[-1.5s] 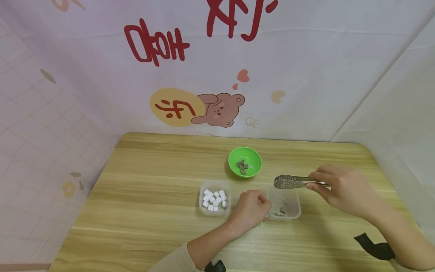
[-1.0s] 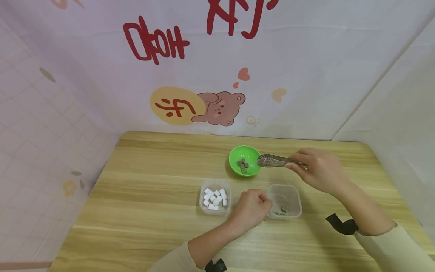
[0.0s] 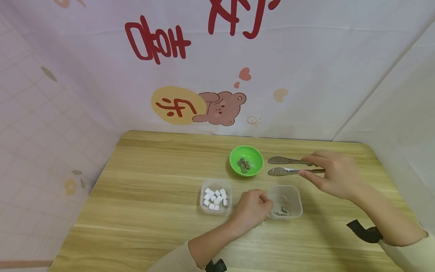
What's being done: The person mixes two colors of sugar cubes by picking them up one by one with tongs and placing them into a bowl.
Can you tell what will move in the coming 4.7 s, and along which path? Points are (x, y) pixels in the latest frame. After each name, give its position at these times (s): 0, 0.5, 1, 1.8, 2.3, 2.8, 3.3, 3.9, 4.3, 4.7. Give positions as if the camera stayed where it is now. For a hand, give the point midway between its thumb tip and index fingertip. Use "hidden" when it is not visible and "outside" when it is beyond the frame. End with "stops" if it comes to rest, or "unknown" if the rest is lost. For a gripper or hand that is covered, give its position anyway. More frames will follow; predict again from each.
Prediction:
metal tongs: (296, 166) (307, 181) (302, 195) (294, 199) (295, 197) (299, 189) (295, 168) (275, 161) (278, 162) (295, 167)
brown sugar cube: hidden hidden hidden hidden (282, 200) (279, 194) (271, 170) (254, 163) (247, 165) (247, 165)
right hand: (302, 167) (314, 181) (312, 198) (307, 202) (308, 201) (305, 195) (304, 173) (281, 165) (284, 166) (303, 170)

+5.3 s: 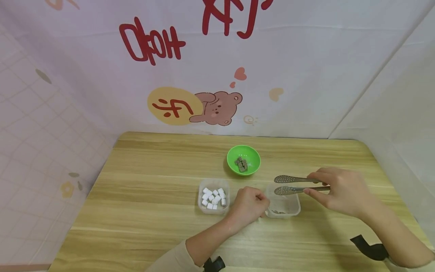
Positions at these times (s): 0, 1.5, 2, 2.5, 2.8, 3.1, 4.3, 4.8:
metal tongs: (302, 184) (287, 196) (293, 194) (301, 186) (294, 175) (280, 162) (304, 172) (307, 186)
brown sugar cube: hidden hidden (271, 195) (274, 185) (267, 173) (256, 160) (248, 164) (248, 164)
right hand: (307, 186) (293, 199) (302, 197) (311, 191) (303, 179) (288, 166) (311, 174) (316, 186)

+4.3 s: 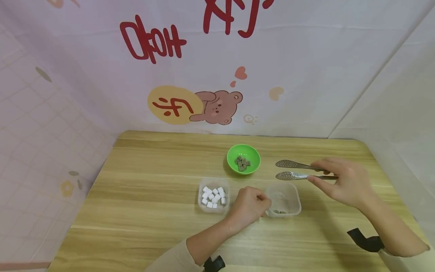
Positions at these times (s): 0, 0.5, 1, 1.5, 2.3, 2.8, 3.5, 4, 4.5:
metal tongs: (304, 172) (307, 185) (296, 194) (290, 197) (289, 197) (295, 194) (300, 175) (279, 159) (275, 160)
brown sugar cube: hidden hidden hidden hidden hidden (273, 196) (272, 173) (255, 157) (248, 166)
right hand: (311, 174) (316, 185) (304, 193) (300, 197) (296, 200) (305, 196) (309, 179) (286, 162) (282, 162)

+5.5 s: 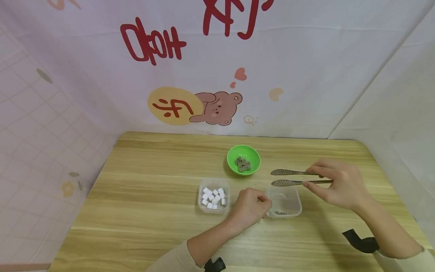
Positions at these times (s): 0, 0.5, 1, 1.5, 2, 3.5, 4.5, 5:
metal tongs: (299, 178) (299, 194) (291, 201) (289, 202) (291, 199) (275, 159) (288, 167) (303, 182)
brown sugar cube: hidden hidden hidden hidden (274, 204) (254, 159) (247, 164) hidden
right hand: (308, 179) (309, 194) (299, 202) (295, 205) (300, 201) (282, 162) (294, 169) (311, 183)

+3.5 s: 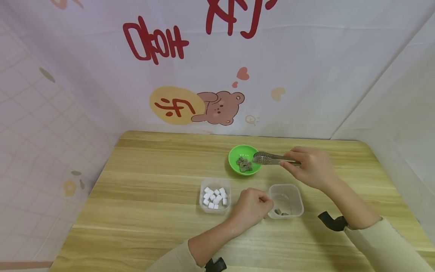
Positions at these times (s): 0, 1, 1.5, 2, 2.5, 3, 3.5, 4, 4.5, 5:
metal tongs: (277, 159) (290, 168) (305, 182) (301, 196) (295, 201) (292, 201) (299, 196) (301, 182) (279, 162) (268, 161)
brown sugar cube: (278, 212) (278, 212) (278, 212) (278, 212) (278, 208) (278, 204) (278, 200) (276, 183) (256, 162) (245, 162)
right hand: (284, 162) (296, 170) (313, 184) (310, 198) (305, 202) (304, 205) (308, 200) (310, 184) (288, 164) (274, 163)

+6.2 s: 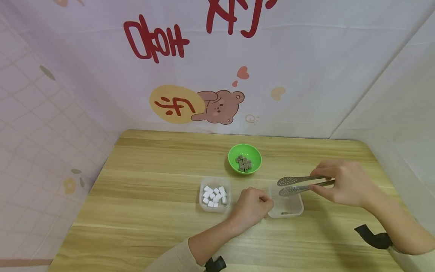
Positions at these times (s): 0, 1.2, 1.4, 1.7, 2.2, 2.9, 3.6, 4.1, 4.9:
metal tongs: (304, 184) (295, 200) (293, 202) (292, 202) (293, 198) (303, 182) (276, 152) (284, 157) (297, 161)
brown sugar cube: (285, 213) hidden hidden hidden (278, 201) (278, 182) (251, 157) hidden hidden
left hand: (273, 207) (272, 207) (272, 207) (272, 207) (273, 207) (273, 207) (272, 207) (272, 206) (273, 193)
right hand: (314, 185) (306, 200) (305, 202) (305, 201) (304, 201) (312, 185) (284, 157) (291, 160) (304, 166)

